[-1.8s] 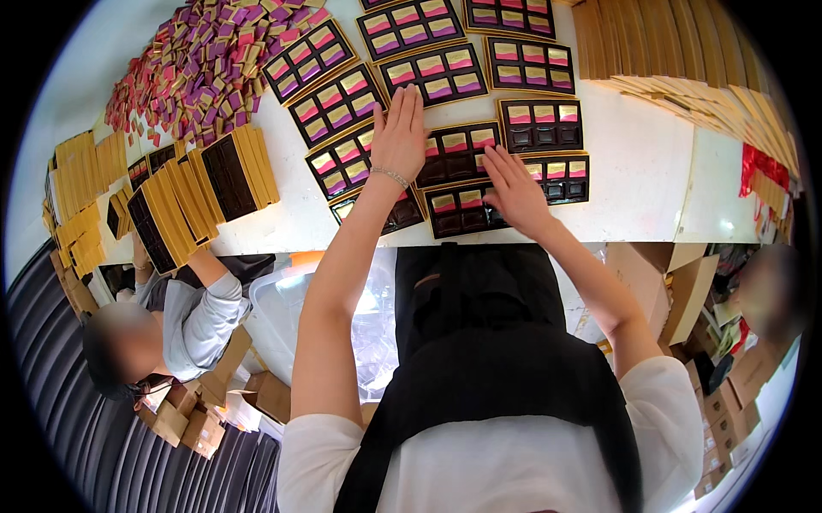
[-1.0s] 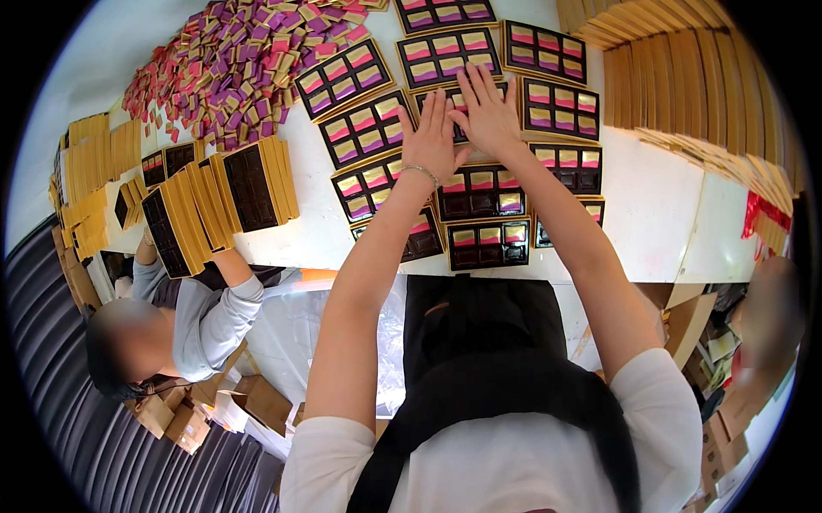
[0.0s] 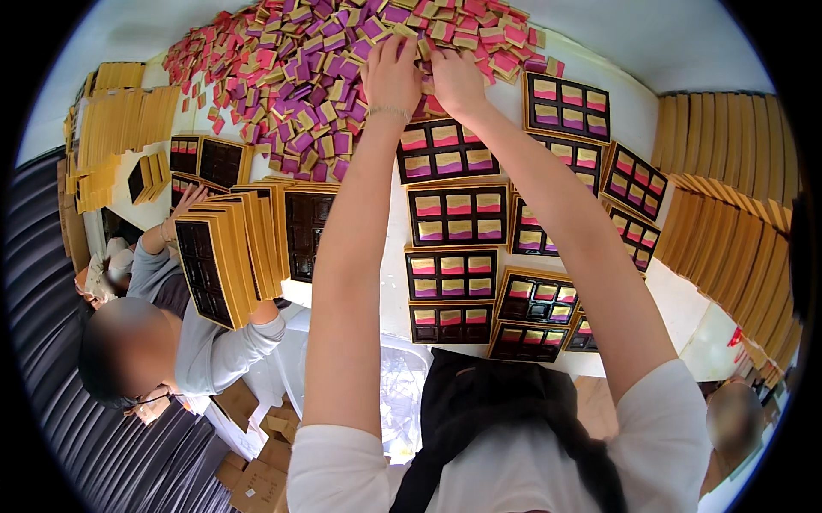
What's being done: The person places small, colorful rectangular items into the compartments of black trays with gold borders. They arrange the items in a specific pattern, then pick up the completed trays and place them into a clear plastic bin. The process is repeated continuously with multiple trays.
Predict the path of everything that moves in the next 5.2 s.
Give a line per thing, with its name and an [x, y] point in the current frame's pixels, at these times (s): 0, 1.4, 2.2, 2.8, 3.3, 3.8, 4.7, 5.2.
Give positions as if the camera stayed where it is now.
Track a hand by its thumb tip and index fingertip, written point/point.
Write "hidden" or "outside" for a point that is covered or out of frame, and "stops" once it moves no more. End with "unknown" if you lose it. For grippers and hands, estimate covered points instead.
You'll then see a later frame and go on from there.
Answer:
handful of purple and gold packets: hidden [436, 343] [454, 331] stops
handful of purple and gold packets: hidden hidden hidden hidden hidden hidden [365, 73] [418, 57]
left hand: [415, 65]/[413, 38] [420, 330]/[420, 320] [449, 342]/[450, 325] [441, 335]/[448, 321] [431, 340]/[438, 325] [433, 345]/[432, 328] [371, 80]/[355, 67] [384, 52]/[378, 57]
right hand: [435, 72]/[439, 61] [442, 332]/[438, 332] [472, 340]/[470, 335] [458, 362]/[459, 329] [462, 359]/[459, 331] [467, 362]/[461, 334] [371, 68]/[355, 60] [414, 47]/[406, 40]

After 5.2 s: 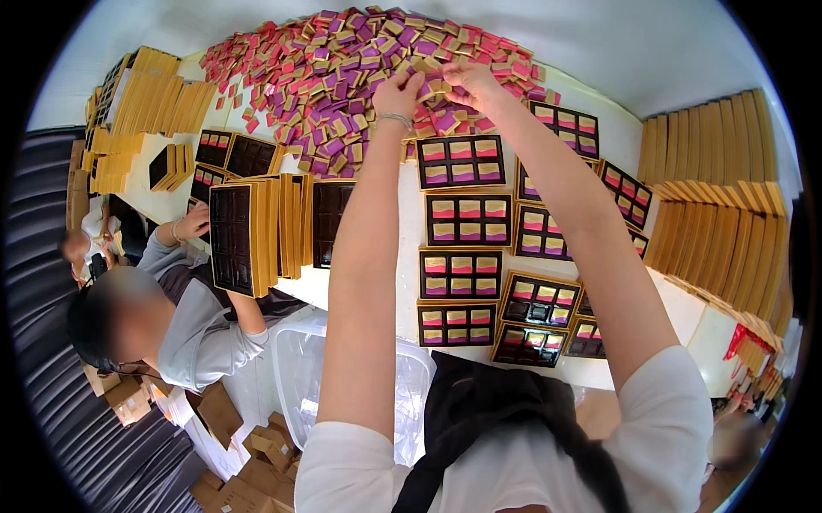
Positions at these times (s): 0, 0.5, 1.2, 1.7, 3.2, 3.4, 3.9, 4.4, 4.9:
handful of purple and gold packets: [447, 85] [496, 151] [586, 314] [560, 315] [587, 307] [609, 304] [619, 319] [612, 302] [612, 299]
handful of purple and gold packets: [411, 80] [462, 146] [530, 271] [514, 322] [544, 310] [584, 298] hidden hidden hidden
left hand: [421, 76]/[414, 81] [464, 129]/[468, 134] [525, 256]/[532, 261] [516, 313]/[518, 325] [551, 298]/[546, 306] [587, 301]/[582, 293] [581, 316]/[592, 297] [586, 331]/[599, 303] [589, 330]/[601, 303]
right hand: [445, 76]/[439, 70] [492, 141]/[488, 124] [588, 299]/[582, 290] [560, 320]/[555, 306] [590, 311]/[587, 310] [609, 300]/[608, 299] [625, 314]/[616, 306] [613, 303]/[621, 302] [612, 297]/[624, 300]

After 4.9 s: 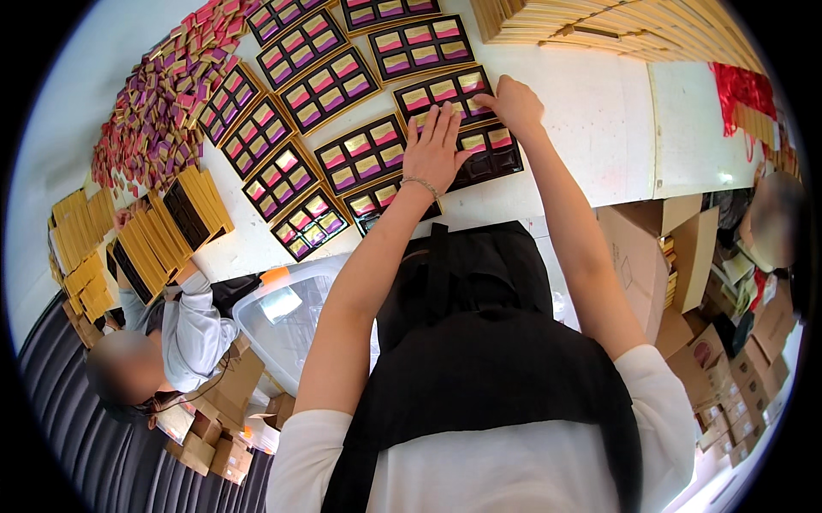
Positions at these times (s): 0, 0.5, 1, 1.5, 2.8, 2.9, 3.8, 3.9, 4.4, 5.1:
handful of purple and gold packets: [480, 103] [516, 118] [509, 162] [503, 163] hidden hidden hidden hidden hidden hidden
left hand: [468, 151]/[457, 113] [470, 151]/[457, 112] [464, 159]/[451, 120] [451, 161]/[441, 127] [199, 117]/[188, 116] [201, 103]/[184, 102] [200, 89]/[172, 80] [199, 86]/[178, 73] [198, 75]/[190, 66] [215, 81]/[200, 60]
right hand: [476, 100]/[502, 96] [528, 86]/[499, 99] [516, 161]/[518, 165] [511, 163]/[507, 176] [234, 73]/[224, 59] [223, 68]/[209, 56] [209, 74]/[196, 64] [209, 73]/[196, 63] [200, 55]/[200, 52] [230, 61]/[227, 48]

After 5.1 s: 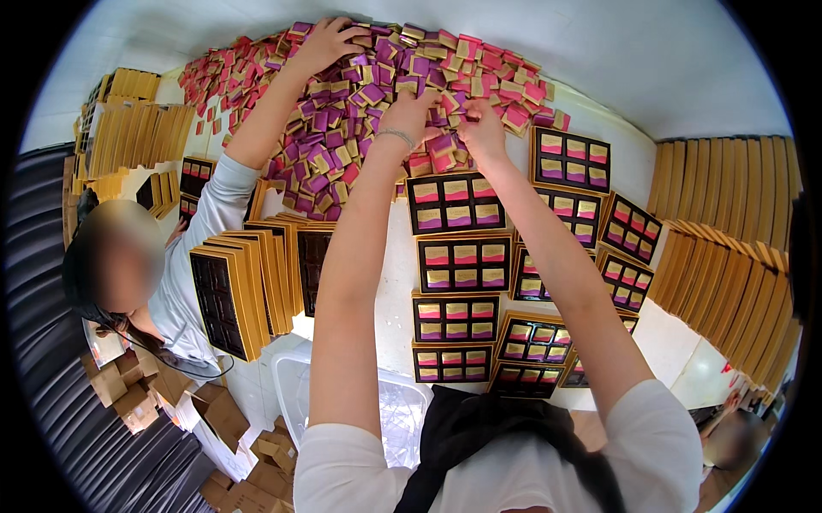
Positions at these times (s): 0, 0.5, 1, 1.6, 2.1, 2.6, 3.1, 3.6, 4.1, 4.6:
handful of purple and gold packets: hidden [431, 93] [428, 107] [560, 334] [553, 380] [569, 365] [551, 383] [515, 374] [519, 377] hidden
handful of purple and gold packets: [462, 113] [452, 121] [470, 91] [600, 336] [579, 390] [590, 370] hidden hidden hidden hidden
left hand: [438, 138]/[438, 96] [443, 114]/[430, 94] [433, 91]/[427, 79] [575, 329]/[578, 317] [557, 384]/[557, 375] [566, 367]/[569, 358] [550, 384]/[555, 372] [513, 379]/[511, 369] [517, 382]/[515, 374] [499, 397]/[520, 375]
right hand: [461, 127]/[464, 106] [452, 101]/[453, 88] [463, 93]/[465, 81] [588, 343]/[590, 330] [578, 394]/[581, 384] [589, 368]/[594, 363] [565, 382]/[570, 371] [539, 378]/[545, 373] [547, 387]/[549, 382] [532, 400]/[536, 379]

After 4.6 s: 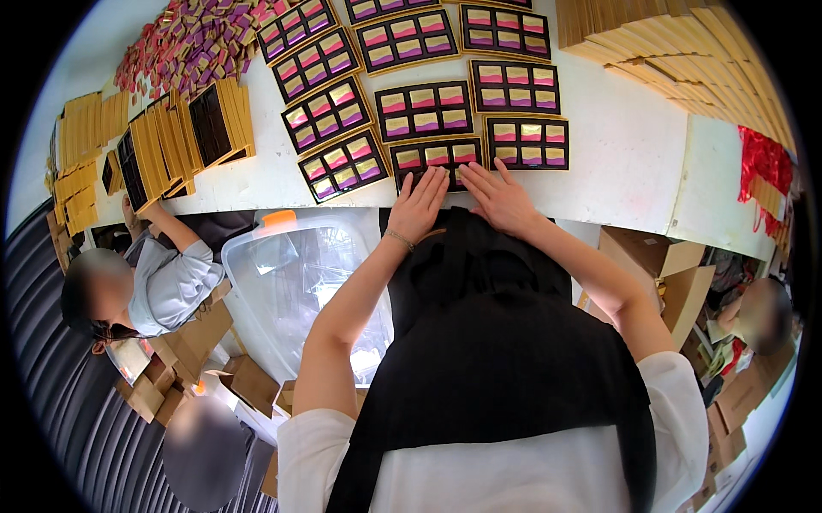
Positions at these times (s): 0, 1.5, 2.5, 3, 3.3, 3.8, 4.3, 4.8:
clear plastic lid: hidden hidden hidden hidden hidden [343, 284] [512, 184] [501, 181]
left hand: [438, 220]/[445, 179] [390, 200]/[362, 171] [427, 202]/[424, 177] [389, 220]/[357, 208] [317, 281]/[292, 285] [314, 312]/[307, 300] [399, 192]/[395, 182] [400, 201]/[398, 189]
right hand: [476, 211]/[465, 177] outside [460, 210]/[440, 184] [455, 200]/[436, 170] [459, 199]/[442, 171] [373, 307]/[326, 279] [483, 229]/[518, 161] [488, 223]/[512, 156]

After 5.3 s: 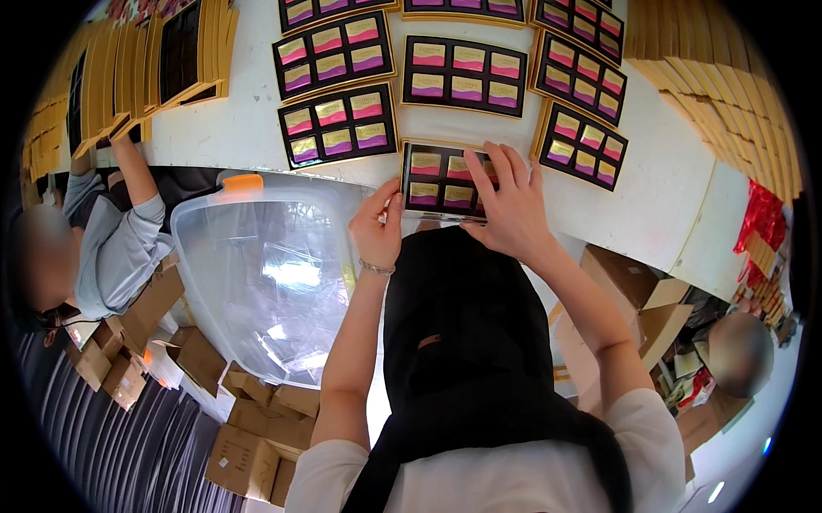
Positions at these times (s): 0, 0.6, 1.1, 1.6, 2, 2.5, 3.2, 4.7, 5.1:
black tray with gold border: [456, 180] [457, 174] [487, 230] [664, 207] [710, 205] stops
black tray with gold border: [582, 146] [582, 146] [582, 146] [582, 146] [582, 146] [582, 146] [583, 151] [656, 204] [656, 204]
clear plastic lid: [455, 183] [450, 177] [484, 230] [665, 207] [712, 206] stops
clear plastic lid: hidden hidden hidden [303, 268] [488, 294] [623, 227] [579, 162] [658, 205] [658, 205]
clear plastic lid: hidden hidden hidden hidden hidden [636, 224] [675, 178] [663, 152] [590, 99]
left hand: [397, 195]/[396, 182] [401, 188]/[395, 176] [331, 242]/[302, 235] [299, 282]/[295, 279] [459, 317]/[466, 251] [620, 225]/[617, 200] [516, 154]/[525, 131] [531, 39]/[521, 27] [569, 51]/[553, 48]
right hand: [472, 224]/[471, 154] [466, 212]/[462, 145] [508, 250]/[520, 196] [645, 224]/[681, 212] [534, 349]/[516, 295] [624, 250]/[636, 211] [584, 200]/[603, 139] [638, 168]/[680, 124] [580, 139]/[604, 79]

